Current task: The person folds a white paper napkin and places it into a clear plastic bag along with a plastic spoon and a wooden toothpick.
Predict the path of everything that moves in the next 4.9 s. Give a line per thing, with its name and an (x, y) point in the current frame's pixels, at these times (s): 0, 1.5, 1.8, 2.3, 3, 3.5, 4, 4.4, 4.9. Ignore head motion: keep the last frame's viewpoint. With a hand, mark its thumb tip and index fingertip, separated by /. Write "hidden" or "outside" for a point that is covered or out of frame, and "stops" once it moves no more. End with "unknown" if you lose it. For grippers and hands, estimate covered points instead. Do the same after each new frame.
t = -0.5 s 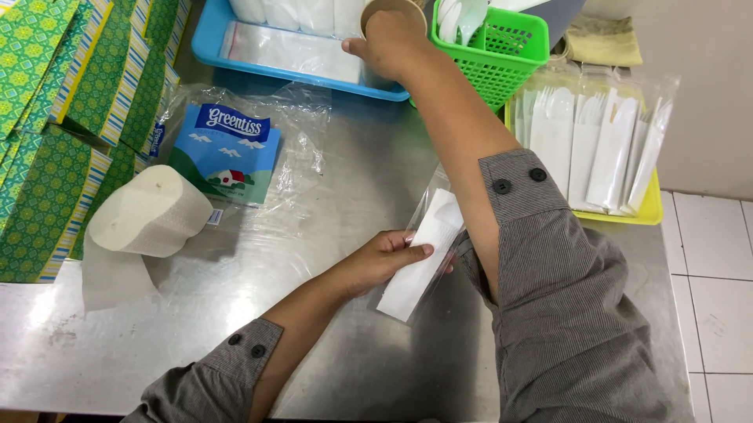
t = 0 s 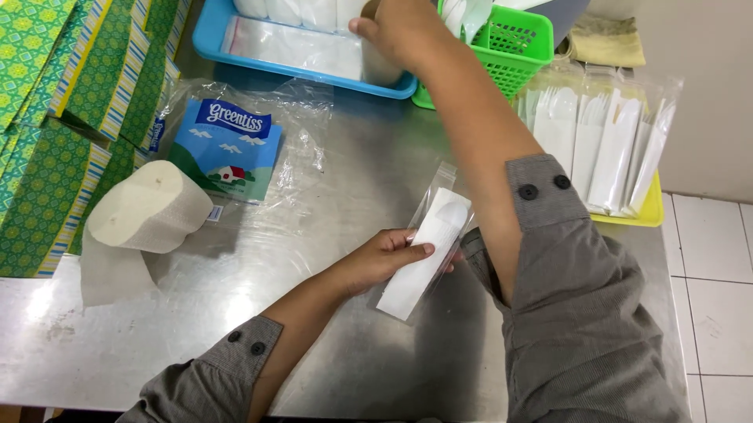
clear plastic bag with napkin and spoon: (425, 249) (428, 254) (436, 266) (438, 276) (437, 276) (436, 274) (435, 280) (433, 286) (434, 291)
wooden toothpick: hidden (509, 154) (537, 185) (511, 194) (475, 211) (465, 216) (481, 228) (484, 235) (476, 243)
left hand: (432, 249)/(451, 244) (432, 258)/(450, 249) (446, 267)/(454, 268) (446, 278)/(447, 286) (453, 280)/(448, 289) (449, 279)/(448, 284) (446, 291)/(458, 279) (442, 297)/(459, 282) (447, 303)/(458, 297)
right hand: (354, 23)/(365, 29) (512, 146)/(531, 121) (553, 177)/(575, 166) (526, 183)/(541, 171) (505, 190)/(486, 196) (522, 201)/(477, 199) (495, 210)/(485, 211) (487, 239)/(492, 226) (492, 237)/(500, 228)

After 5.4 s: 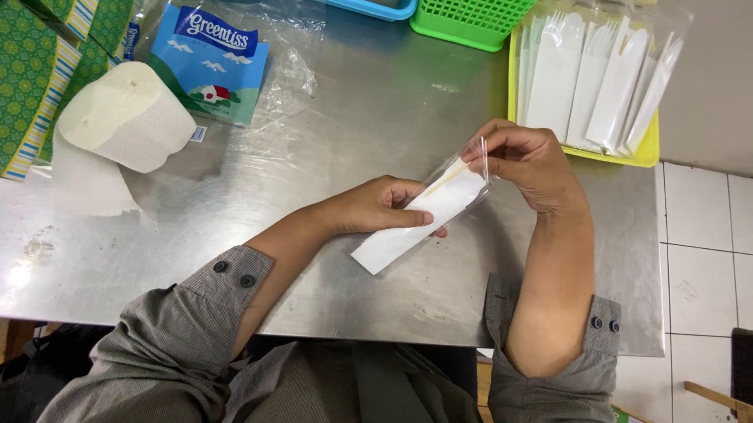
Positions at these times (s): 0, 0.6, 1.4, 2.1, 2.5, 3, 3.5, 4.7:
clear plastic bag with napkin and spoon: (424, 213) (422, 212) (423, 212) (410, 152) (412, 148) (476, 120) (476, 124) (653, 49)
wooden toothpick: (447, 180) (481, 162) (441, 185) (407, 117) (403, 112) (472, 108) (470, 111) hidden
left hand: (434, 222)/(442, 221) (433, 222)/(442, 221) (433, 222)/(439, 219) (419, 160)/(426, 153) (418, 154)/(428, 134) (395, 142)/(419, 131) (408, 166)/(429, 158) (404, 155)/(425, 147)
right hand: (464, 169)/(473, 160) (492, 156)/(500, 148) (486, 144)/(475, 163) (480, 129)/(468, 104) (405, 200)/(415, 178) (458, 167)/(477, 154) (460, 171)/(475, 155) (628, 100)/(650, 82)

